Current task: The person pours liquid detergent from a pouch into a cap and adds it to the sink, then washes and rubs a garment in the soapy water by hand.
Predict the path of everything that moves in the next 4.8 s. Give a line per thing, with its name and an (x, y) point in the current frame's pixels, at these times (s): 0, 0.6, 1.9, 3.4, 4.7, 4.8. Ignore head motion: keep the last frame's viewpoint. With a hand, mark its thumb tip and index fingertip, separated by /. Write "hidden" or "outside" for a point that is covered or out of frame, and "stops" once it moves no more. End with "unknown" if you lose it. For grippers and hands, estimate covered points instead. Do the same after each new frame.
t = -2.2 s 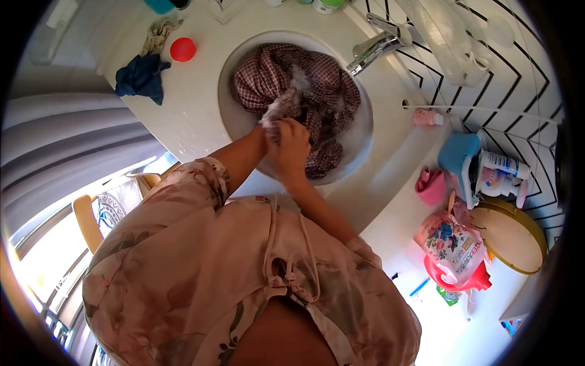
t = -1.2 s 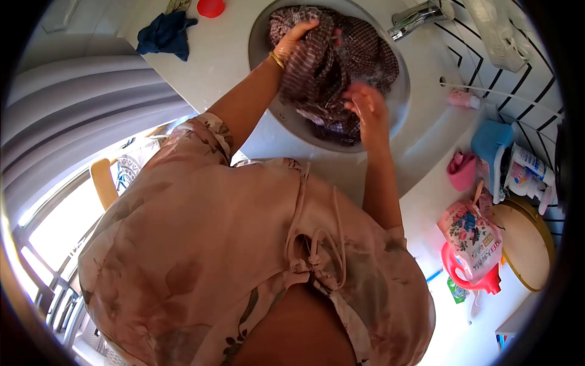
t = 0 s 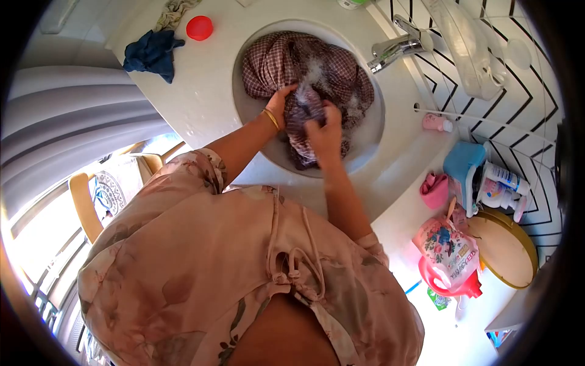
maroon checkered garment: (308, 89) (311, 93) (313, 103) (306, 85) stops
left hand: (296, 85)/(309, 93) (295, 90)/(304, 96) (304, 79)/(316, 81) (319, 110)/(296, 103) (307, 101)/(301, 106) (301, 95)/(305, 102)
right hand: (309, 116)/(317, 107) (293, 113)/(301, 113) (329, 109)/(336, 105) (322, 112)/(328, 113) (327, 109)/(331, 107) (326, 110)/(328, 104)

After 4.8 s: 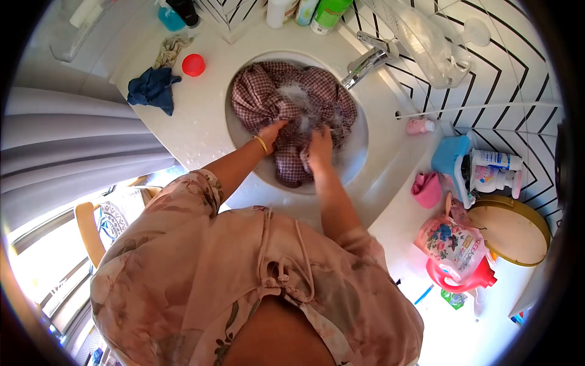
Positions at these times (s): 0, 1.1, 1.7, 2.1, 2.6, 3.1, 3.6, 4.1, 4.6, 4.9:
maroon checkered garment: (293, 112) (298, 150) (424, 188) (416, 135) (299, 120) (288, 119) (293, 118) (295, 114) (286, 112) (293, 106)
left hand: (288, 120)/(293, 126) (260, 124)/(305, 136) (386, 8)/(419, 37) (393, 13)/(403, 16) (308, 109)/(310, 101) (303, 113)/(303, 116) (291, 111)/(298, 114) (306, 118)/(311, 115) (308, 105)/(305, 112) (305, 104)/(315, 107)
right hand: (312, 130)/(313, 125) (307, 162)/(310, 138) (467, 252)/(501, 182) (453, 194)/(475, 141) (336, 126)/(336, 123) (320, 120)/(321, 118) (311, 106)/(316, 105) (328, 108)/(329, 111) (313, 114)/(319, 111) (293, 123)/(298, 121)

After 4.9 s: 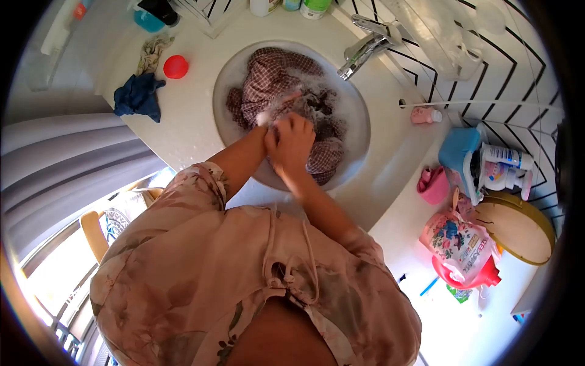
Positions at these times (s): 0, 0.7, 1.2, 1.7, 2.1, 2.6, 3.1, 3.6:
maroon checkered garment: (285, 102) (288, 107) (283, 106) (285, 108) (282, 115) (226, 150) (282, 135) (283, 108)
left hand: (299, 98)/(310, 101) (299, 97)/(314, 102) (299, 96)/(299, 106) (283, 98)/(295, 101) (272, 102)/(289, 102) (173, 118)/(247, 68) (235, 85)/(286, 83) (291, 110)/(295, 114)
right hand: (285, 122)/(291, 120) (320, 96)/(322, 99) (304, 116)/(311, 111) (307, 97)/(311, 106) (299, 104)/(304, 112) (295, 143)/(297, 145) (326, 180)/(334, 155) (308, 121)/(316, 116)

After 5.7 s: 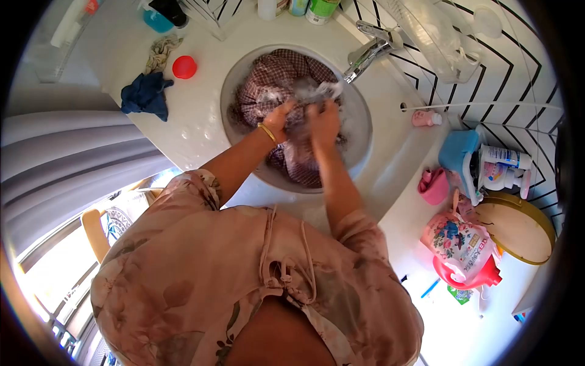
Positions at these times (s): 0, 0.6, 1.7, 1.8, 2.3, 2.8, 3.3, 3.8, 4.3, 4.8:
maroon checkered garment: (289, 106) (285, 107) (276, 101) (294, 111) (291, 105) (288, 102) (295, 121) (297, 127) (288, 123) (283, 127)
left hand: (304, 117)/(309, 112) (282, 103)/(296, 104) (243, 49)/(274, 50) (267, 66)/(288, 63) (298, 109)/(294, 117) (300, 112)/(304, 107) (320, 168)/(323, 169) (286, 131)/(322, 141) (298, 136)/(309, 142) (282, 136)/(306, 143)
right hand: (305, 110)/(314, 105) (301, 125)/(315, 108) (302, 155)/(306, 129) (336, 148)/(335, 126) (308, 124)/(314, 118) (285, 128)/(295, 112) (338, 136)/(332, 128) (338, 150)/(342, 133) (324, 140)/(318, 135) (309, 107)/(314, 90)

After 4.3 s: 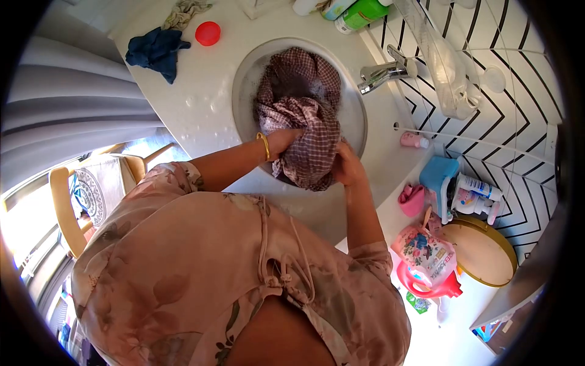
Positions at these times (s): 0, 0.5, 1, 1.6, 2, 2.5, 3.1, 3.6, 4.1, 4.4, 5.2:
maroon checkered garment: (300, 115) (297, 118) (294, 114) (293, 123) (301, 108) (292, 117) (315, 120) (392, 162) (424, 173) (342, 115) (295, 96)
left hand: (304, 130)/(311, 138) (295, 126)/(313, 138) (293, 138)/(304, 140) (287, 148)/(312, 167) (293, 155)/(316, 162) (312, 176)/(316, 181) (349, 186)/(356, 174) (465, 67)/(480, 105) (483, 117)/(471, 75) (339, 53)/(371, 68) (312, 91)/(317, 95)
right hand: (334, 139)/(326, 133) (334, 106)/(342, 93) (313, 120)/(320, 114) (306, 107)/(310, 100) (376, 4)/outside (301, 121)/(321, 111) (374, 110)/(373, 90) (378, 196)/(394, 153) (436, 184)/(436, 172) (372, 149)/(363, 134) (321, 108)/(330, 102)

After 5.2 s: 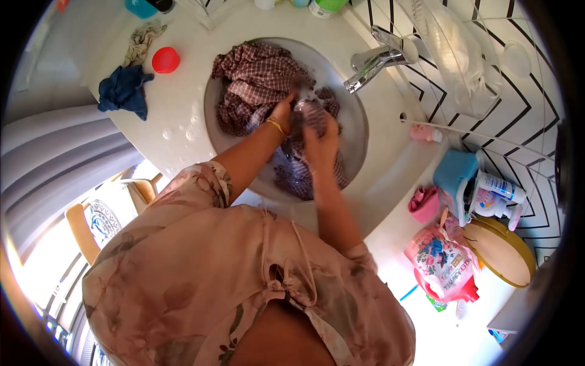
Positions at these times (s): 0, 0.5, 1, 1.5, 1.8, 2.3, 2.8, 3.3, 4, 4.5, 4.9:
maroon checkered garment: (276, 105) (274, 107) (278, 107) (278, 103) (274, 106) (281, 115) (282, 130) (285, 118) (272, 103) (271, 103) (277, 104)
left hand: (296, 94)/(305, 96) (298, 100)/(306, 101) (273, 98)/(295, 96) (298, 99)/(308, 104) (296, 106)/(304, 106) (326, 130)/(314, 125) (241, 115)/(292, 118) (284, 108)/(290, 106) (289, 96)/(301, 99) (285, 103)/(298, 104) (300, 116)/(296, 107)
right hand: (305, 118)/(316, 107) (292, 125)/(305, 111) (307, 109)/(319, 111) (297, 118)/(308, 114) (301, 123)/(310, 115) (324, 151)/(336, 112) (329, 206)/(328, 170) (345, 125)/(340, 120) (286, 123)/(296, 111) (273, 130)/(291, 108) (311, 102)/(320, 106)

